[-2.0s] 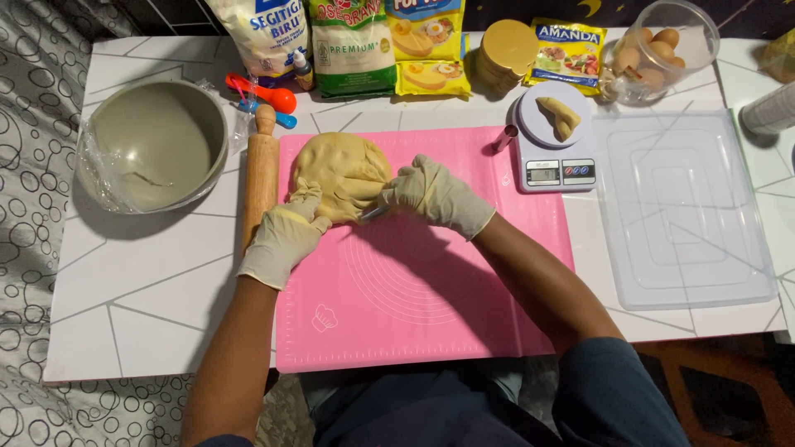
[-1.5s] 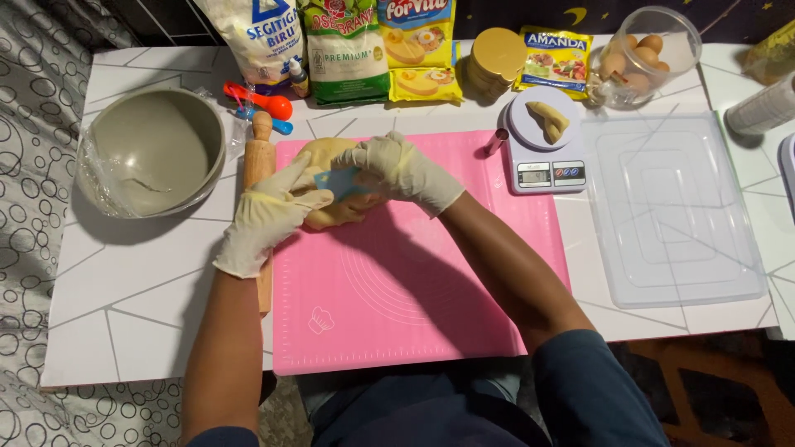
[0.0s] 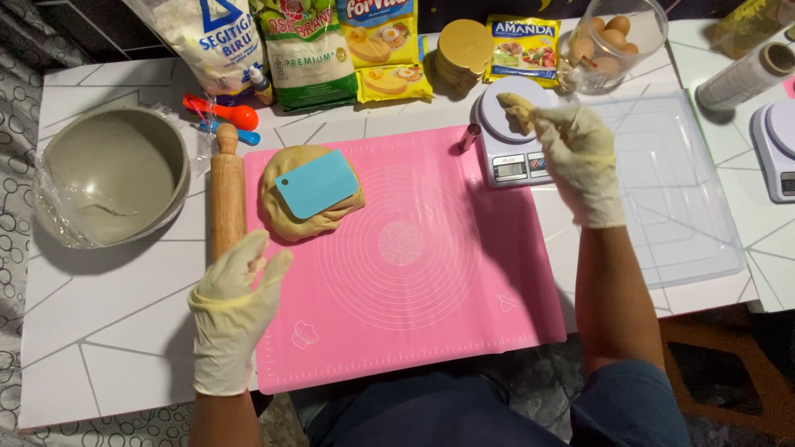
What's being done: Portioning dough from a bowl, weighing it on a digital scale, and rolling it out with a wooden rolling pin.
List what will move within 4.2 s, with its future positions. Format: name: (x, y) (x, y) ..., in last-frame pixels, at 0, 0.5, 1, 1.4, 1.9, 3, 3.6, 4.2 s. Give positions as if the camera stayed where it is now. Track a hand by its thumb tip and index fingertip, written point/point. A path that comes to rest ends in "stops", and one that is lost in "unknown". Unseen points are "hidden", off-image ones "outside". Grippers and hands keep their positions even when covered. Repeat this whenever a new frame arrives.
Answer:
small portion of dough: (518, 112) (518, 112) (518, 112) (518, 112) (517, 111) (413, 231) (400, 243) hidden
left hand: (289, 256)/(271, 239) (330, 272)/(321, 255) (324, 272)/(329, 252) (327, 273)/(328, 251) (324, 274)/(327, 252) (326, 278)/(331, 252) (326, 275)/(330, 253) (325, 270)/(329, 252)
right hand: (534, 129)/(531, 121) (446, 262)/(456, 279) (449, 263)/(451, 264) (477, 236)/(478, 243) (512, 115)/(523, 99) (405, 253)/(404, 225) (392, 252)/(390, 233) (395, 249)/(407, 247)

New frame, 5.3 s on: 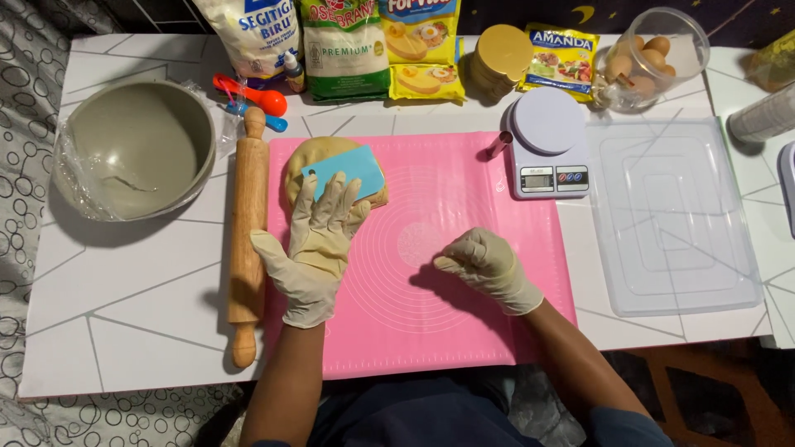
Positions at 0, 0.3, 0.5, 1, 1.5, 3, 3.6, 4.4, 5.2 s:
small portion of dough: hidden hidden (454, 243) (463, 240) (466, 250) (496, 266) (492, 247) (483, 243) (499, 250)
left hand: (256, 238)/(311, 179) (262, 245)/(327, 194) (277, 243)/(330, 201) (309, 264)/(350, 216) (375, 274)/(374, 224) (264, 241)/(335, 192) (307, 238)/(306, 202) (276, 257)/(227, 244) (284, 291)/(237, 263)
right hand: (440, 257)/(445, 256) (432, 266)/(451, 265) (429, 262)/(436, 232) (456, 253)/(456, 208) (474, 240)/(477, 212) (490, 253)/(495, 236) (487, 262)/(487, 215) (451, 248)/(459, 237) (520, 234)/(489, 215)

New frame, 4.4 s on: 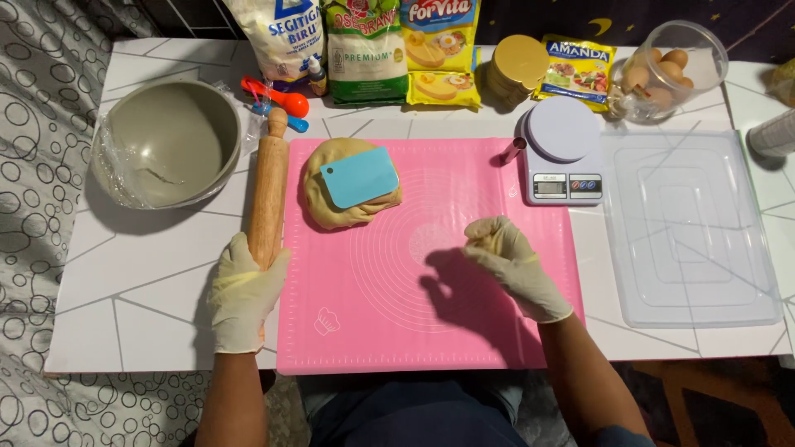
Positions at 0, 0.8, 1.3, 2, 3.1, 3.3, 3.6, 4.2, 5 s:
small portion of dough: (491, 242) (506, 249) hidden hidden hidden hidden (442, 262) stops
wooden rolling pin: (265, 231) (267, 220) (300, 219) (356, 229) (423, 260) (424, 260) (425, 277) (423, 265) (422, 255)
left hand: (290, 249)/(243, 236) (296, 279)/(253, 251) (316, 291)/(271, 246) (336, 296)/(299, 246) (398, 281)/(414, 234) (407, 258)/(391, 246) (408, 289)/(390, 264) (409, 254)/(398, 209) (400, 231)/(400, 203)
right hand: (459, 247)/(467, 237) (527, 234)/(497, 215) (458, 251)/(483, 258) (428, 282)/(427, 234) (479, 255)/(487, 235) (473, 256)/(483, 241) (477, 288)/(484, 257) (468, 253)/(483, 232) (467, 239)/(474, 207)

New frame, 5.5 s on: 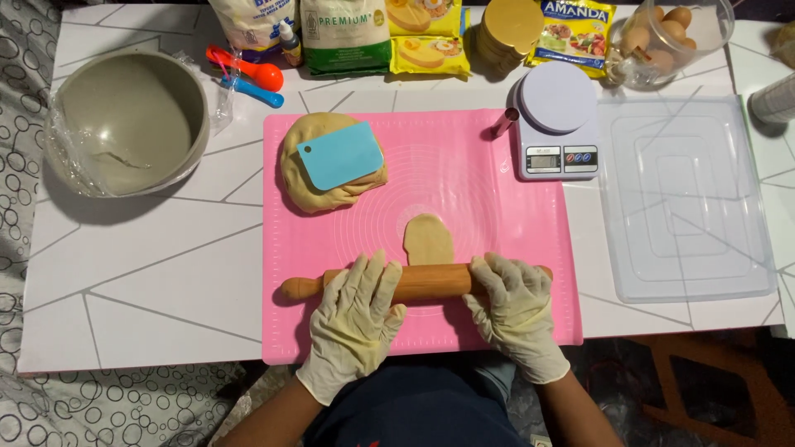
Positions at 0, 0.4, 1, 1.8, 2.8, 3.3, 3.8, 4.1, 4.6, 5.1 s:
wooden rolling pin: (416, 282) (416, 251) (414, 244) (409, 229) (417, 273) (412, 227) (411, 235) (415, 264) (414, 250) (412, 217)
left hand: (401, 305)/(396, 263) (414, 258)/(393, 195) (417, 241)/(395, 180) (408, 204)/(391, 145) (422, 314)/(410, 253) (416, 218)/(406, 158) (424, 246)/(407, 175) (434, 322)/(407, 232) (428, 284)/(411, 207) (414, 194)/(400, 133)
right hand: (468, 298)/(476, 262) (459, 240)/(469, 203) (457, 219)/(459, 185) (447, 189)/(455, 149) (457, 284)/(471, 233) (444, 189)/(449, 146) (446, 216)/(458, 165) (452, 273)/(468, 213) (445, 251)/(457, 191) (441, 175)/(448, 130)

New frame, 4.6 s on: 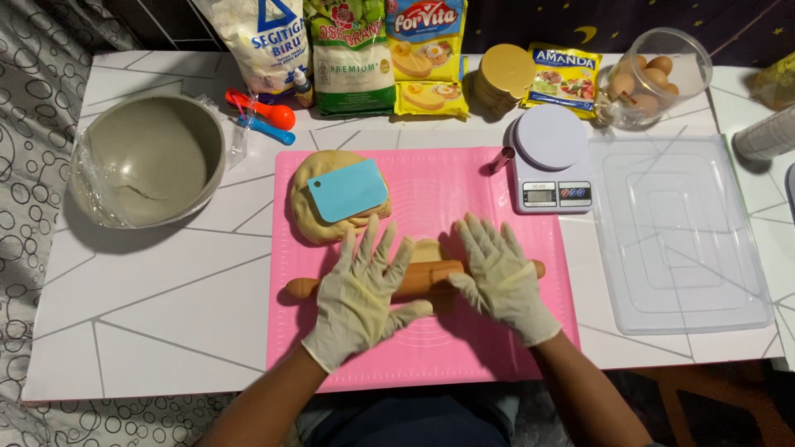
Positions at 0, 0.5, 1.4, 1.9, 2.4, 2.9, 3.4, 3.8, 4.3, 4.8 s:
wooden rolling pin: (416, 278) (414, 246) (418, 302) (414, 252) (415, 263) (418, 302) (417, 314) (415, 271) (413, 244) (416, 266)
left hand: (429, 312)/(414, 237) (417, 225)/(404, 168) (429, 355)/(414, 291) (414, 233)/(406, 182) (418, 260)/(407, 209) (425, 356)/(411, 287) (427, 380)/(410, 309) (428, 290)/(417, 221) (406, 213)/(402, 165) (422, 267)/(408, 216)
right hand: (445, 279)/(457, 222) (442, 207)/(449, 165) (456, 330)/(469, 271) (437, 225)/(441, 178) (438, 256)/(451, 206) (447, 334)/(468, 275) (466, 355)/(471, 299) (444, 261)/(454, 207) (440, 202)/(445, 167) (442, 252)/(449, 202)

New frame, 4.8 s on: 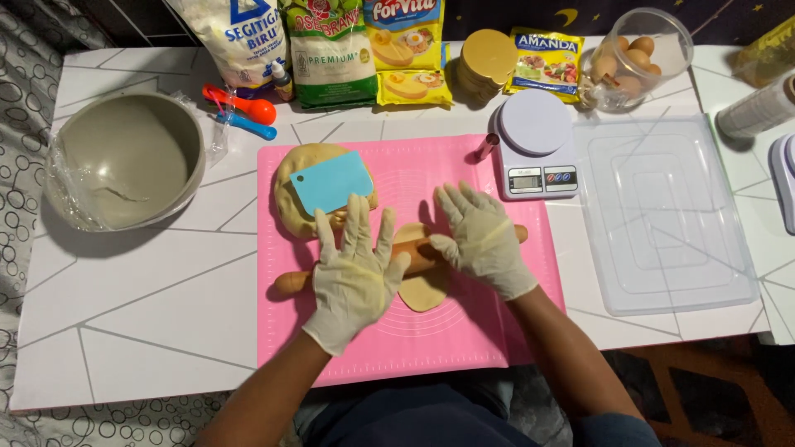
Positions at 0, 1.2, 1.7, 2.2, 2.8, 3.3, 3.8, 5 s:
small portion of dough: (422, 277) (422, 277) (422, 277) (425, 278) (432, 294) (422, 282) (420, 278) (418, 269)
wooden rolling pin: (404, 258) (378, 234) (385, 243) (405, 290) (409, 304) (396, 262) (394, 257) (384, 219)
left hand: (408, 259)/(392, 209) (354, 207)/(341, 166) (371, 230)/(346, 184) (415, 345)/(386, 273) (422, 374)/(393, 295) (396, 273)/(381, 223) (392, 272)/(366, 260) (368, 254)/(346, 213)
right hand: (430, 244)/(435, 193) (390, 178)/(384, 137) (401, 206)/(404, 158) (451, 293)/(456, 232) (475, 319)/(462, 264) (431, 241)/(425, 203) (442, 267)/(431, 232) (440, 217)/(414, 176)

